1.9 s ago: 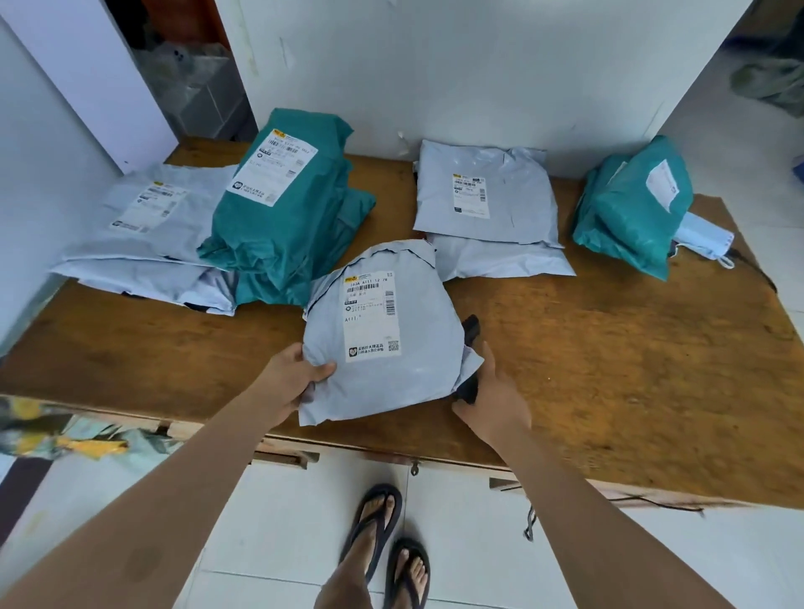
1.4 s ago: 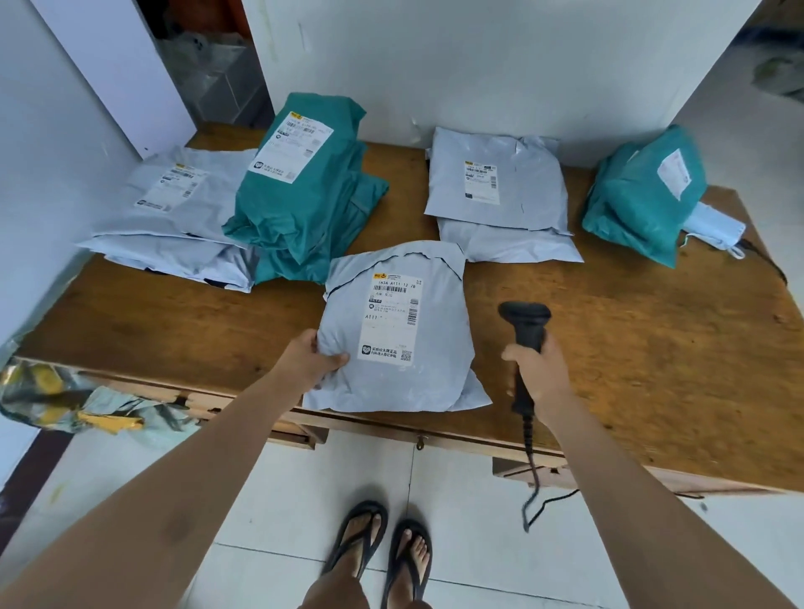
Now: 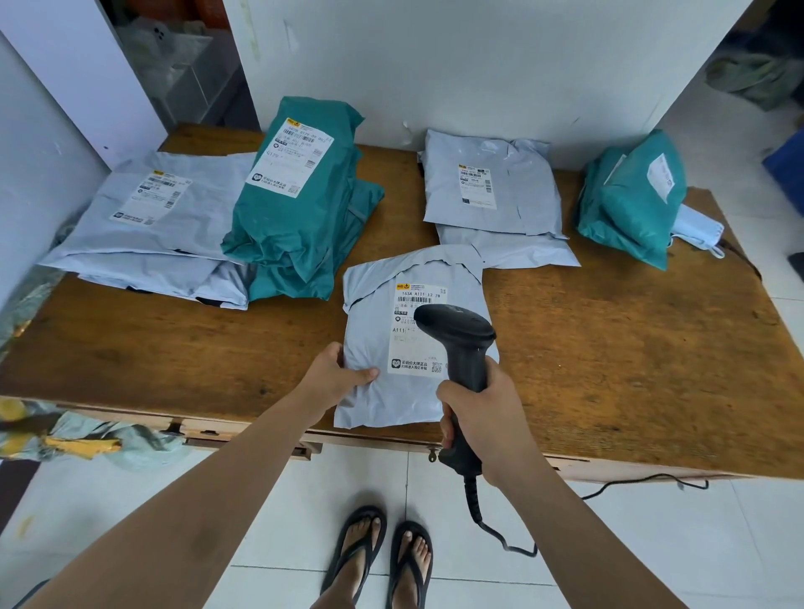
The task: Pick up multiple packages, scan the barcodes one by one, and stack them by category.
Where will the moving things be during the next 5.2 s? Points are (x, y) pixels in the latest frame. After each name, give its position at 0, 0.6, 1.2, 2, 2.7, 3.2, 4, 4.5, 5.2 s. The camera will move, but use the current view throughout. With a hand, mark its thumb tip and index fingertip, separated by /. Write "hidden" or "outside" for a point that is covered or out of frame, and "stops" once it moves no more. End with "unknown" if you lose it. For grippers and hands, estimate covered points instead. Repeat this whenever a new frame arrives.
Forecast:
small grey mailer bag: (408, 337) (410, 337) (415, 367) (415, 367) (415, 367) (415, 367) (415, 367) (415, 367) hidden
flat grey mailer bag: (491, 185) (491, 185) (491, 185) (498, 179) (434, 294) (445, 345) (441, 351) (439, 352) (423, 346)
black barcode scanner: (464, 379) (461, 376) (559, 304) (615, 232) (576, 313) (522, 385) (511, 390) (504, 384) (538, 361)
left hand: (381, 369)/(357, 353) (380, 356)/(356, 352) (439, 237)/(424, 206) (467, 179)/(464, 171) (387, 344)/(397, 311) (387, 359)/(391, 351) (380, 361)/(376, 354) (378, 362)/(375, 358) (375, 340)/(341, 343)
right hand: (444, 394)/(448, 382) (443, 392)/(449, 382) (525, 319)/(531, 319) (584, 260)/(591, 255) (530, 335)/(535, 325) (495, 402)/(499, 395) (482, 405)/(485, 399) (479, 402)/(480, 392) (511, 380)/(510, 369)

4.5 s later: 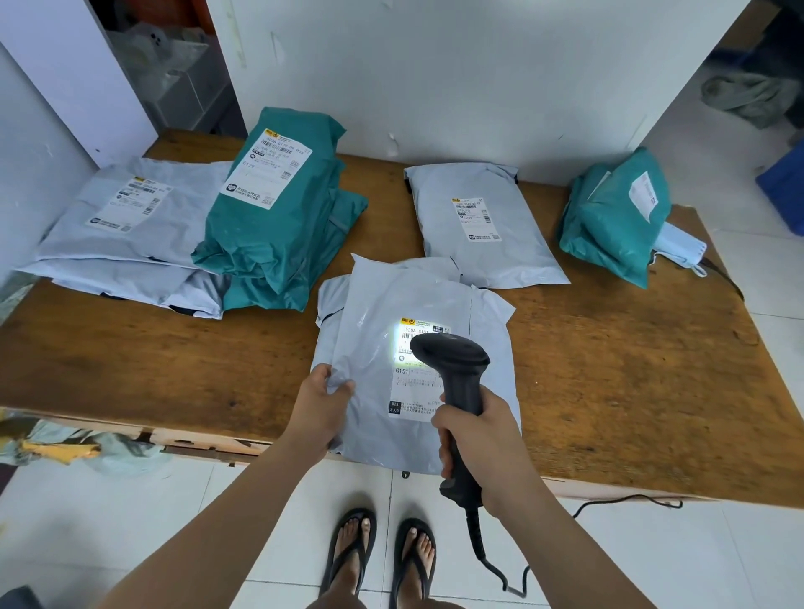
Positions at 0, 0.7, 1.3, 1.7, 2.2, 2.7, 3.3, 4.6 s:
flat grey mailer bag: (415, 367) (400, 359) (404, 328) (411, 344) stops
large grey mailer bag: (481, 225) (481, 225) (481, 225) (481, 225) (496, 216) (498, 140) (406, 303) (410, 350)
black barcode scanner: (460, 407) (497, 385) (465, 347) (540, 306) (626, 270) (636, 253) (538, 332) (505, 399)
left hand: (348, 376)/(345, 372) (346, 354)/(313, 356) (360, 303)/(348, 308) (430, 226)/(422, 203) (484, 208)/(454, 220) (454, 155)/(453, 141) (377, 291)/(371, 254) (345, 337)/(336, 348)
right hand: (440, 422)/(443, 413) (476, 400)/(476, 388) (449, 362)/(450, 340) (516, 311)/(514, 304) (601, 274)/(602, 259) (605, 268)/(601, 254) (501, 354)/(505, 325) (480, 412)/(486, 396)

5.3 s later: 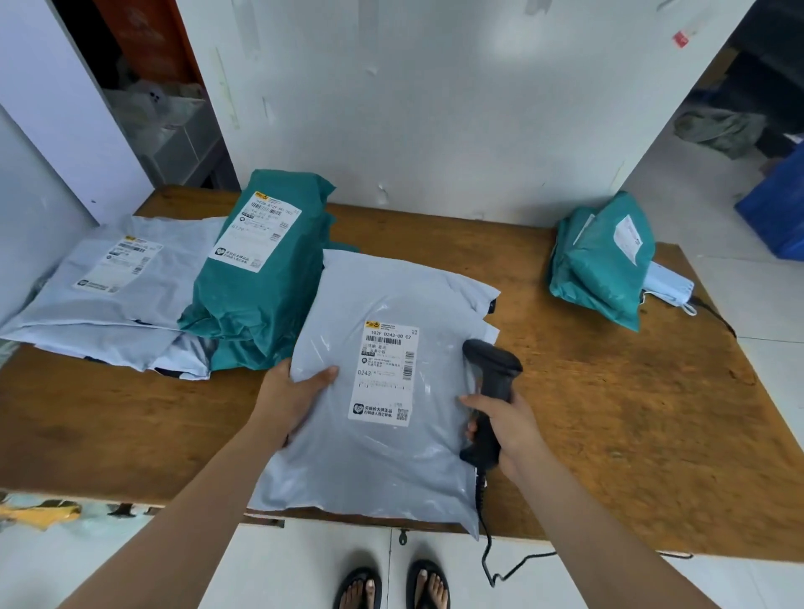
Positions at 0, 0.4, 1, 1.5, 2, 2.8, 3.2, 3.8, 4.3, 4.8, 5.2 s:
large grey mailer bag: (383, 383) (388, 361) (376, 364) (339, 344) stops
black barcode scanner: (491, 397) (498, 376) (565, 405) (681, 361) (788, 369) (714, 455) (750, 505) (763, 525) (758, 525) outside outside
long teal mailer bag: (611, 257) (611, 257) (611, 257) (611, 257) (606, 255) (591, 409) (587, 407) (590, 413) (592, 418) (616, 437) (567, 453)
left hand: (337, 366)/(318, 366) (341, 324)/(319, 334) (447, 359)/(430, 316) (589, 280)/(563, 268) (597, 259)/(572, 258) (571, 481)/(553, 494) (573, 468)/(533, 461) (581, 476)/(532, 467) (586, 483)/(531, 479) (557, 364)/(577, 358) (648, 494)/(585, 420)
right hand: (457, 401)/(474, 386) (468, 373)/(479, 363) (541, 403)/(550, 397) (656, 354)/(663, 352) (754, 364)/(761, 363) (679, 448)/(687, 448) (709, 493)/(723, 502) (722, 516)/(737, 525) (719, 514)/(732, 523) (800, 472)/(802, 472) (781, 480)/(799, 486)

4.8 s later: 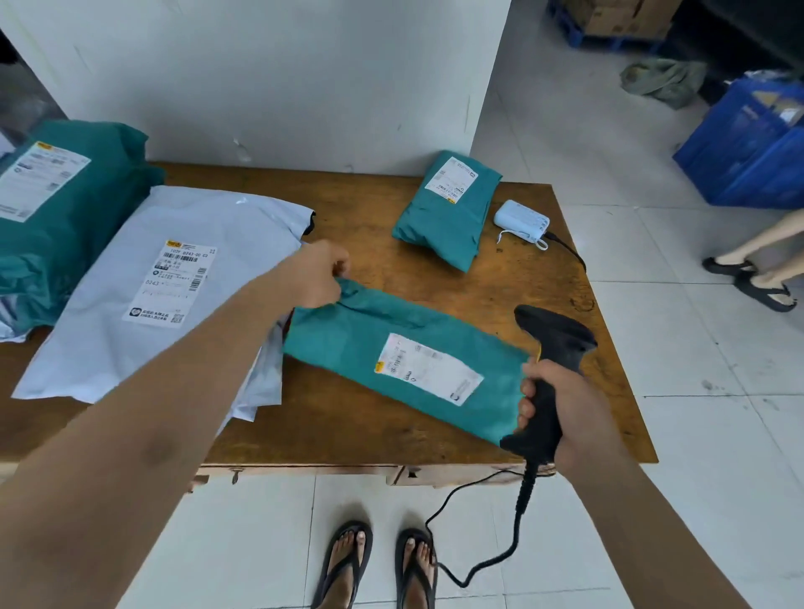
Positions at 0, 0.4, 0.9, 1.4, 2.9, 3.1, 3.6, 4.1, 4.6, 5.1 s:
black barcode scanner: (550, 379) (539, 385) (513, 352) (559, 278) (540, 373) (527, 386) (491, 390) (492, 390) (515, 377) (486, 363)
long teal mailer bag: (408, 360) (388, 384) (334, 329) (335, 331) (335, 331) (335, 331) (335, 331) (335, 331) (335, 331) hidden
medium teal mailer bag: (447, 207) (447, 207) (447, 207) (458, 194) (444, 332) (449, 340) (436, 341) (433, 344) (441, 324) (346, 325)
left hand: (327, 290)/(341, 283) (439, 411)/(396, 350) (402, 317)/(370, 281) (433, 208)/(397, 218) (468, 245)/(474, 220) (422, 296)/(408, 281) (404, 368)/(395, 371) (414, 365)/(400, 365) (418, 327)/(414, 332) (346, 321)/(330, 285)
right hand: (519, 367)/(525, 367) (506, 376)/(517, 380) (484, 341)/(489, 344) (531, 271)/(540, 272) (507, 368)/(518, 377) (494, 381)/(502, 386) (465, 389)/(470, 387) (465, 389)/(471, 387) (484, 374)/(487, 372) (457, 364)/(464, 362)

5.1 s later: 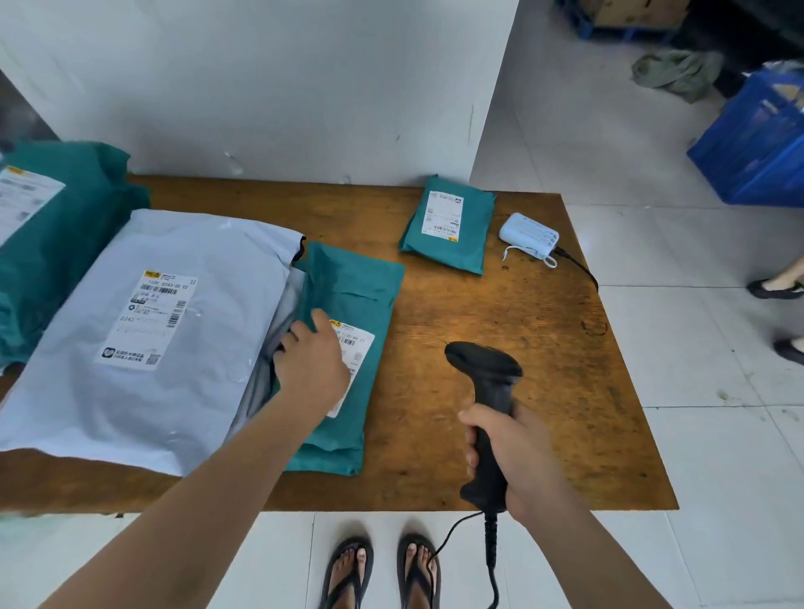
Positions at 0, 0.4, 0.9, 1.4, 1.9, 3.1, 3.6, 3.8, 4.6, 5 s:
black barcode scanner: (490, 417) (500, 397) (541, 324) (588, 290) (550, 297) (457, 418) (460, 410) (479, 395) (496, 376) (496, 376)
small teal mailer bag: (448, 224) (448, 224) (448, 224) (454, 222) (455, 212) (399, 397) (400, 397) (403, 395) (369, 385) (359, 369)
left hand: (339, 357)/(322, 318) (385, 380)/(361, 331) (451, 245)/(419, 226) (436, 245)/(410, 247) (422, 203)/(418, 200) (355, 338)/(358, 340) (354, 336)/(355, 337) (352, 336)/(334, 324) (327, 336)/(326, 350) (353, 350)/(289, 360)
right hand: (458, 417)/(466, 415) (466, 391)/(473, 389) (510, 322)/(518, 325) (557, 288)/(565, 289) (519, 295)/(528, 292) (432, 430)/(438, 427) (436, 421)/(437, 415) (451, 402)/(460, 387) (415, 353)/(436, 346) (361, 360)/(365, 362)

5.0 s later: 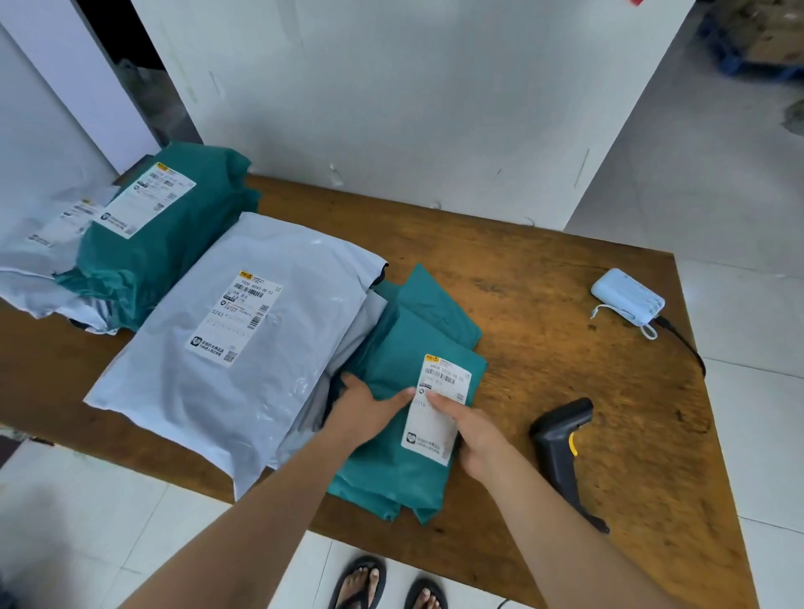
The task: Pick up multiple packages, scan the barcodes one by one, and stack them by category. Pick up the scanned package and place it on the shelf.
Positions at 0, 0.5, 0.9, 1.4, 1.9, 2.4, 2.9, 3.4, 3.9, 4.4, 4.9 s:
large grey mailer bag: (245, 339) (245, 339) (245, 339) (245, 339) (251, 343) (246, 337) (356, 234) hidden hidden hidden outside
medium teal mailer bag: (433, 305) (455, 295) (435, 304) (430, 307) (430, 307) (430, 307) hidden hidden hidden hidden hidden
small teal mailer bag: (415, 408) (443, 418) (428, 417) stops
left hand: (413, 387)/(349, 380) (436, 386)/(430, 399) (417, 387)/(421, 398) (340, 358)/(346, 348) (197, 311)/(182, 325) (193, 321)/(206, 334) (267, 245)/(278, 234) unknown
right hand: (419, 400)/(421, 400) (454, 396)/(453, 386) (437, 395)/(443, 385) (437, 337)/(456, 320) (269, 355)/(285, 357) (275, 340)/(288, 345) (378, 269)/(411, 264) unknown

